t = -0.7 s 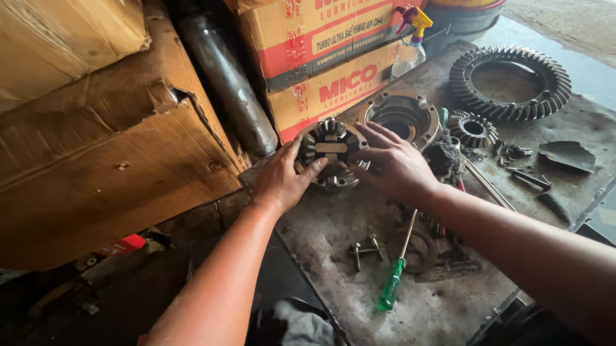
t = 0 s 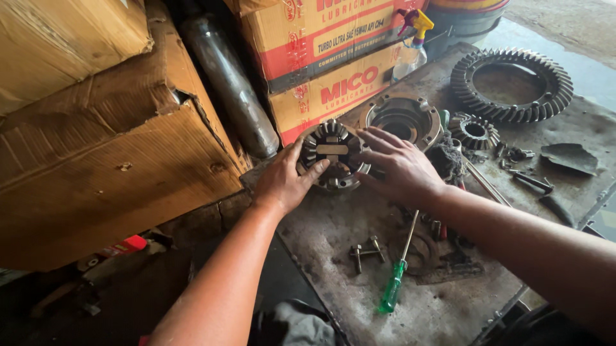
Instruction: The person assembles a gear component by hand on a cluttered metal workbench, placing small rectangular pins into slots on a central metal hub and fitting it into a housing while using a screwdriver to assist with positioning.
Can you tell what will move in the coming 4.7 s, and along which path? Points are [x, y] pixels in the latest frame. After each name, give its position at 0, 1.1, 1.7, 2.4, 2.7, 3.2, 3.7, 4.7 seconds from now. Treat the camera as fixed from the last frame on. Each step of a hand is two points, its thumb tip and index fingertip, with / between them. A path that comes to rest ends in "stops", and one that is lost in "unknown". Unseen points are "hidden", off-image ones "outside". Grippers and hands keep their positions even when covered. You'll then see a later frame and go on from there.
right hand: [360, 178]/[356, 161] [357, 147]/[361, 125] [357, 154]/[358, 137] [356, 151]/[355, 136] [353, 162]/[355, 150] [357, 145]/[361, 132] [356, 146]/[360, 129] [353, 165]/[357, 157]

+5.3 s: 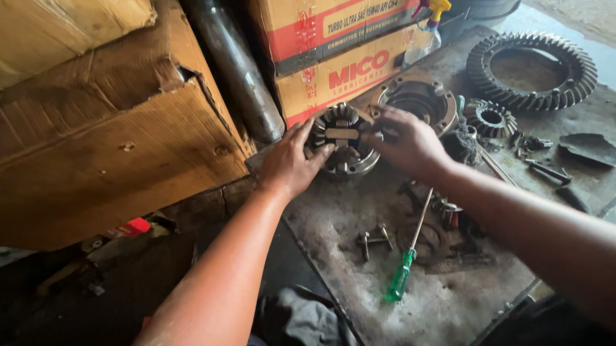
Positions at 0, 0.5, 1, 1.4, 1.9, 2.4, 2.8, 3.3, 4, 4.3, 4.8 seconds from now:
right hand: [366, 140]/[369, 130] [359, 151]/[357, 113] [359, 154]/[357, 120] [357, 152]/[355, 121] [356, 156]/[351, 135] [350, 157]/[348, 130] [350, 150]/[353, 142] [350, 146]/[352, 137] [358, 147]/[351, 122] [352, 142]/[353, 125] [352, 144]/[355, 130]

